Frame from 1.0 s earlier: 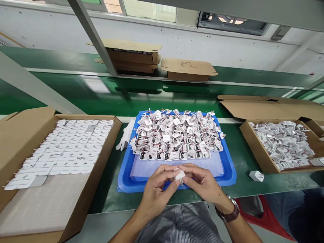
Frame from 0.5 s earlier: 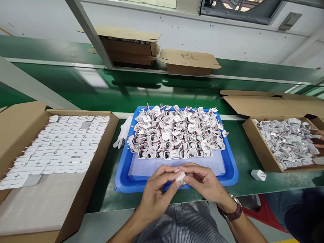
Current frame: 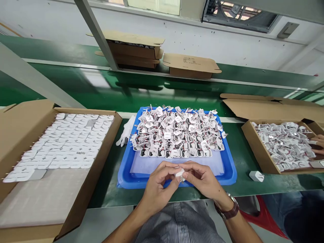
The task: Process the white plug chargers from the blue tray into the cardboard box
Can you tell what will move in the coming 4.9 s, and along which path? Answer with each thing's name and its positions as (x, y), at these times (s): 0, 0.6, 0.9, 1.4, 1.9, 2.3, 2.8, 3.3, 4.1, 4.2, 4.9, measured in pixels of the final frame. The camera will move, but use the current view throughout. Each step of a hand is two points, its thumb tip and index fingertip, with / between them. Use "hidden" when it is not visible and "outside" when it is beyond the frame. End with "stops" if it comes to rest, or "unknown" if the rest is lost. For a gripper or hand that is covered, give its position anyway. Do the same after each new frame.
white plug charger: (180, 175) (180, 183) (179, 186) (178, 184) (176, 184) (174, 181) (173, 180) (176, 182) (173, 184) (172, 186) (175, 187)
left hand: (179, 176)/(184, 170) (177, 182)/(183, 174) (180, 190)/(183, 177) (175, 187)/(180, 176) (176, 186)/(180, 178) (174, 184)/(177, 177) (172, 184)/(175, 176) (173, 188)/(175, 177) (172, 184)/(176, 182) (172, 183)/(175, 182) (169, 186)/(178, 174)
right hand: (184, 174)/(178, 165) (186, 190)/(179, 181) (191, 185)/(187, 179) (190, 182)/(185, 177) (190, 181)/(187, 176) (189, 182)/(189, 182) (186, 194)/(178, 187) (186, 188)/(188, 190) (179, 199)/(175, 191) (178, 201)/(173, 189) (187, 188)/(182, 180)

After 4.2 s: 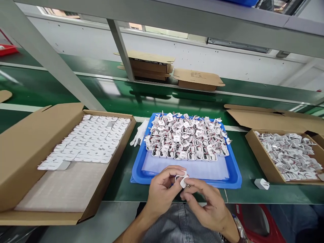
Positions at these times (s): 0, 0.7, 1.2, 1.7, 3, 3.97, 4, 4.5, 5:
white plug charger: (183, 179) (186, 179) (185, 180) (186, 177) (185, 171) (185, 168) (185, 170) (186, 181) (187, 195)
left hand: (184, 177)/(186, 176) (182, 177)/(188, 169) (181, 177)/(188, 169) (184, 177)/(189, 168) (182, 176)/(187, 169) stops
right hand: (188, 194)/(185, 181) (196, 182)/(192, 173) (196, 183)/(192, 175) (194, 186)/(189, 177) (189, 174)/(184, 164) stops

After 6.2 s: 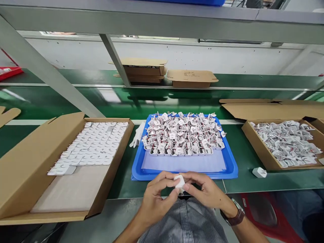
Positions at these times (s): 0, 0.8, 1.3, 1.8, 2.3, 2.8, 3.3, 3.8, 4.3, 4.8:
white plug charger: (179, 182) (176, 174) (178, 175) (181, 177) (180, 174) (179, 172) (179, 173) (183, 172) (180, 172) (180, 174)
left hand: (177, 187)/(183, 183) (175, 175)/(175, 170) (177, 175)/(179, 168) (183, 183)/(184, 171) (180, 180)/(182, 169) (180, 175)/(182, 167) (180, 173)/(180, 171) (182, 174)/(185, 166) (182, 180)/(182, 166) (180, 176)/(185, 170)
right hand: (183, 188)/(176, 177) (187, 177)/(182, 162) (184, 187)/(180, 168) (191, 174)/(185, 170) (190, 170)/(187, 171) (192, 176)/(184, 172) (192, 180)/(186, 173) (193, 177)/(186, 171) (188, 177)/(181, 171) (189, 174)/(186, 168)

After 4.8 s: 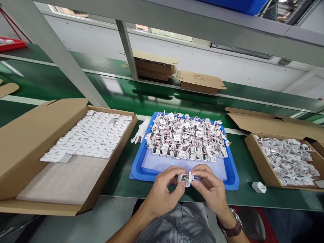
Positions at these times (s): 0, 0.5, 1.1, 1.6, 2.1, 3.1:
white plug charger: (185, 180) (183, 180) (182, 178) (183, 175) (183, 173) (184, 170)
left hand: (184, 181)/(190, 176) (185, 178)/(188, 177) (185, 185)/(185, 170) (181, 179)/(186, 172) (180, 177)/(186, 171) (182, 168)/(186, 164)
right hand: (193, 181)/(192, 175) (192, 184)/(189, 177) (189, 185)/(183, 177) (186, 181)/(183, 167) (185, 177)/(181, 165) (189, 174)/(186, 160)

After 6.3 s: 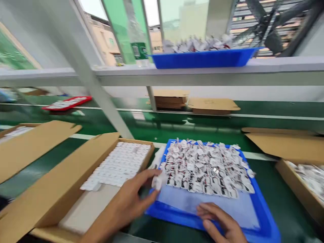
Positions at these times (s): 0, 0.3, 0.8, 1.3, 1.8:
white plug charger: (157, 183) (201, 219) (214, 231) (211, 234) (207, 223)
left hand: (156, 186)/(161, 171) (196, 226)/(204, 215) (206, 234)/(215, 223) (205, 238)/(217, 230) (204, 225)/(211, 219)

